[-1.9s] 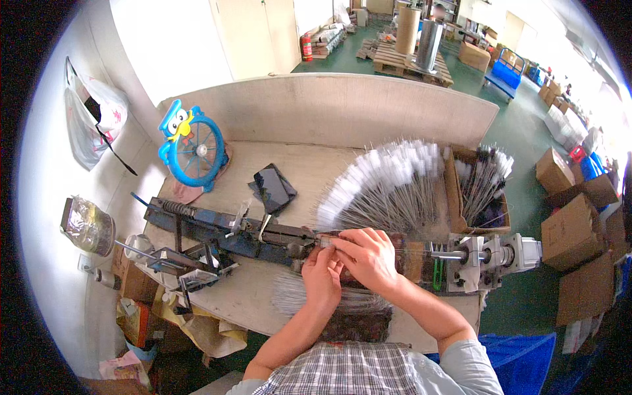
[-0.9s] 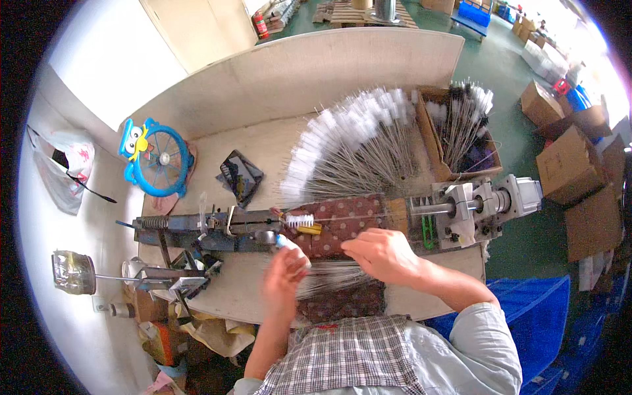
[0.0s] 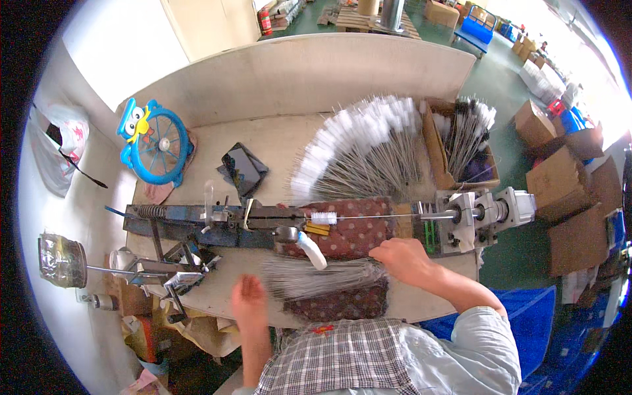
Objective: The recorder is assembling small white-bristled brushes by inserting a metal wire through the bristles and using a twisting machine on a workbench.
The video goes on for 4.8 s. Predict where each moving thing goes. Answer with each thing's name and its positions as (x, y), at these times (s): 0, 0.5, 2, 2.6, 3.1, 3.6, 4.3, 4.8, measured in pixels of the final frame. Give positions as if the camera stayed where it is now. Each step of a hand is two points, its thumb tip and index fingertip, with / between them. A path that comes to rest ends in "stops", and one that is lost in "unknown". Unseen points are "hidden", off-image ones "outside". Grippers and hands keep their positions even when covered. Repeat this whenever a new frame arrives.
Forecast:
white lever handle: (312, 252) (262, 251) (247, 252) (305, 252) (297, 252) (297, 252) (297, 252) hidden
small yellow comb tool: (317, 228) (317, 228) hidden hidden (316, 240) (321, 249) (358, 217) (339, 218)
metal brush wire: hidden (348, 263) (373, 219) (389, 217) (347, 217) stops
tuft of white bristles: hidden hidden hidden hidden hidden (210, 268) (344, 218) (301, 219)
left hand: (236, 282)/(243, 276) (243, 239)/(267, 245) (265, 253)/(282, 258) (303, 242)/(306, 243) (263, 252)/(262, 254) (206, 270)/(214, 270) (342, 226)/(347, 225) (301, 228)/(308, 228)
right hand: (385, 261)/(377, 257) (385, 261)/(380, 252) (299, 221)/(303, 220) (325, 234)/(320, 227) (326, 247)/(318, 240) (336, 250)/(323, 240) (367, 220)/(363, 210) (351, 223)/(348, 212)

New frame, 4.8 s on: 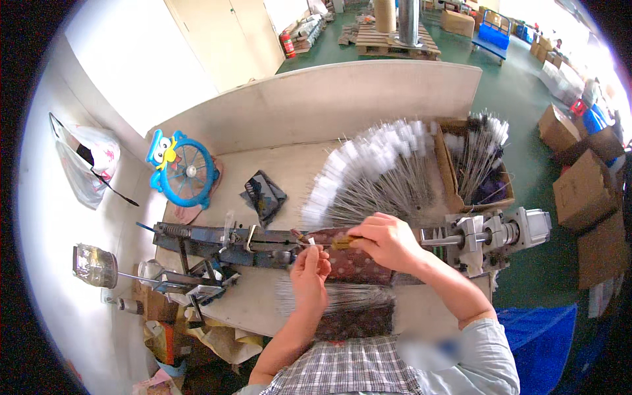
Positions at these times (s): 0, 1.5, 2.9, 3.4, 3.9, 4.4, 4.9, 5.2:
small yellow comb tool: (343, 242) hidden hidden hidden hidden hidden (326, 250) (326, 250)
tuft of white bristles: (312, 242) (299, 245) (295, 249) (294, 251) (298, 253) (298, 248) (317, 249) (317, 249)
left hand: (312, 249)/(319, 250) (317, 248)/(316, 247) (315, 246)/(317, 248) (313, 246)/(315, 254) (318, 247)/(316, 246) (320, 247)/(319, 243) (287, 250)/(318, 241) (303, 272)/(307, 259)
right hand: (354, 247)/(352, 237) (331, 254)/(324, 241) (328, 254)/(323, 243) (327, 252)/(323, 240) (329, 251)/(325, 241) (333, 252)/(331, 241) (350, 253)/(347, 246) (360, 264)/(351, 254)

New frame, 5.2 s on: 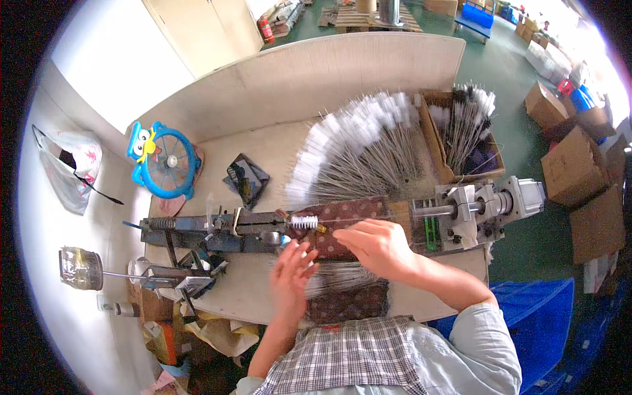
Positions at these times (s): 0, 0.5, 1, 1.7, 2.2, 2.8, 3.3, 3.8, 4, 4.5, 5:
white lever handle: (291, 247) (291, 247) (303, 254) (251, 254) (251, 254) (251, 254) (298, 254) (291, 249) stops
small yellow comb tool: (319, 228) (319, 228) (319, 228) (319, 228) (319, 228) hidden hidden hidden (323, 246) (328, 251) (338, 222)
metal brush wire: (351, 218) (351, 218) (351, 218) (351, 218) (349, 171) hidden hidden hidden hidden hidden hidden
metal brush wire: hidden hidden (341, 266) (402, 162) (393, 192) (364, 222) (372, 219) (353, 220) stops
tuft of white bristles: (304, 222) (304, 222) (304, 222) (304, 222) (315, 155) hidden hidden hidden hidden hidden hidden
tuft of white bristles: hidden hidden hidden hidden hidden hidden hidden hidden hidden (222, 271) (329, 224)
black dispenser lever: (190, 318) (178, 308) (189, 318) stops
left hand: (290, 255)/(294, 242) (173, 310)/(184, 309) (284, 259)/(289, 253) (342, 258)/(355, 265) (380, 192)/(378, 187) (275, 261)/(285, 261) (306, 249)/(303, 255) (306, 252)/(298, 253) (252, 256)/(255, 255) (222, 272)/(228, 272) (329, 229)/(337, 228)
right hand: (349, 243)/(339, 233) (375, 262)/(368, 256) (388, 261)/(382, 255) (447, 195)/(435, 181) (403, 199)/(402, 196) (295, 228)/(295, 225) (302, 227)/(302, 224) (321, 240)/(314, 233) (331, 249)/(326, 243) (334, 257)/(323, 247) (350, 224)/(347, 212)

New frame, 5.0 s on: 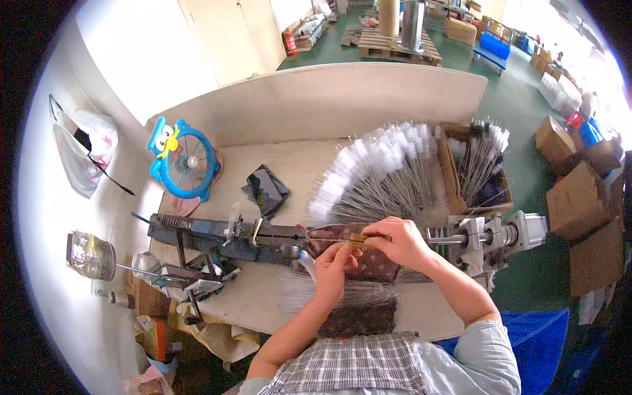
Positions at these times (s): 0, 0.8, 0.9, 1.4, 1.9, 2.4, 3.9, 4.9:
small yellow comb tool: (357, 240) (327, 233) (328, 233) hidden hidden hidden hidden hidden
tuft of white bristles: (348, 241) (323, 238) (319, 241) (317, 240) (318, 240) (319, 237) (317, 238) (322, 238)
left hand: (347, 246)/(355, 246) (320, 243)/(328, 246) (319, 244)/(329, 247) (301, 243)/(320, 237) (318, 244)/(321, 240) (316, 243)/(319, 243) (303, 246)/(316, 243) (321, 244)/(322, 240)
right hand: (369, 243)/(367, 232) (332, 238)/(330, 230) (333, 237)/(332, 230) (322, 251)/(325, 232) (338, 250)/(333, 237) (332, 251)/(328, 235) (328, 249)/(327, 235) (336, 250)/(333, 235)

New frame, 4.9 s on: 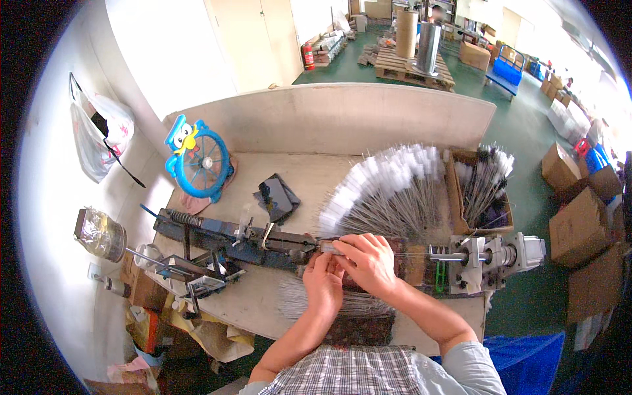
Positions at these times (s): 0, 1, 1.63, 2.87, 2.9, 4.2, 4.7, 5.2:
metal brush wire: (403, 254) (403, 254) (403, 254) (360, 263) (362, 263) hidden hidden hidden
metal brush wire: hidden hidden (349, 292) (389, 216) (392, 214) (389, 254) (372, 253) (372, 253)
tuft of white bristles: (330, 247) (341, 247) (341, 247) (351, 265) (351, 265) hidden hidden hidden
left hand: (327, 254)/(328, 250) (304, 278)/(306, 267) (188, 303)/(199, 303) (401, 264)/(401, 258) (402, 261)/(402, 256) (321, 268)/(312, 281) (324, 278)/(318, 277) (228, 278)/(238, 281)
right hand: (341, 260)/(340, 245) (371, 285)/(368, 276) (387, 295)/(381, 287) (436, 244)/(426, 231) (432, 244)/(422, 231) (325, 250)/(325, 247) (340, 265)/(338, 253) (344, 272)/(343, 260)

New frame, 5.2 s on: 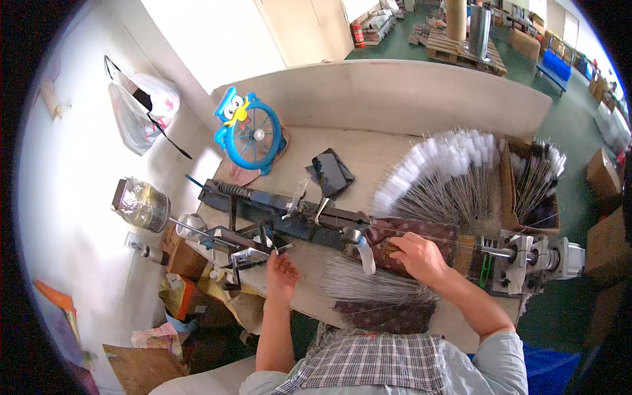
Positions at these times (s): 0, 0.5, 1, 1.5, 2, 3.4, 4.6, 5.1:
small yellow comb tool: (393, 248) (402, 251) (422, 239) (426, 241) (385, 224) hidden hidden (385, 235)
tuft of white bristles: (274, 250) (284, 253) (408, 237) (410, 235) (383, 231) (379, 228) (385, 229) (385, 231)
left hand: (272, 252)/(283, 255) (280, 253)/(283, 256) (407, 243)/(410, 242) (409, 242)/(412, 245) (380, 235)/(386, 239) (382, 235)/(382, 232) (361, 230)/(379, 228) (348, 234)/(382, 231)
right hand: (394, 255)/(394, 242) (413, 253)/(409, 239) (431, 244)/(430, 232) (433, 245)/(429, 236) (394, 229)/(395, 222) (394, 243)/(391, 228) (399, 240)/(400, 226) (418, 248)/(416, 239)

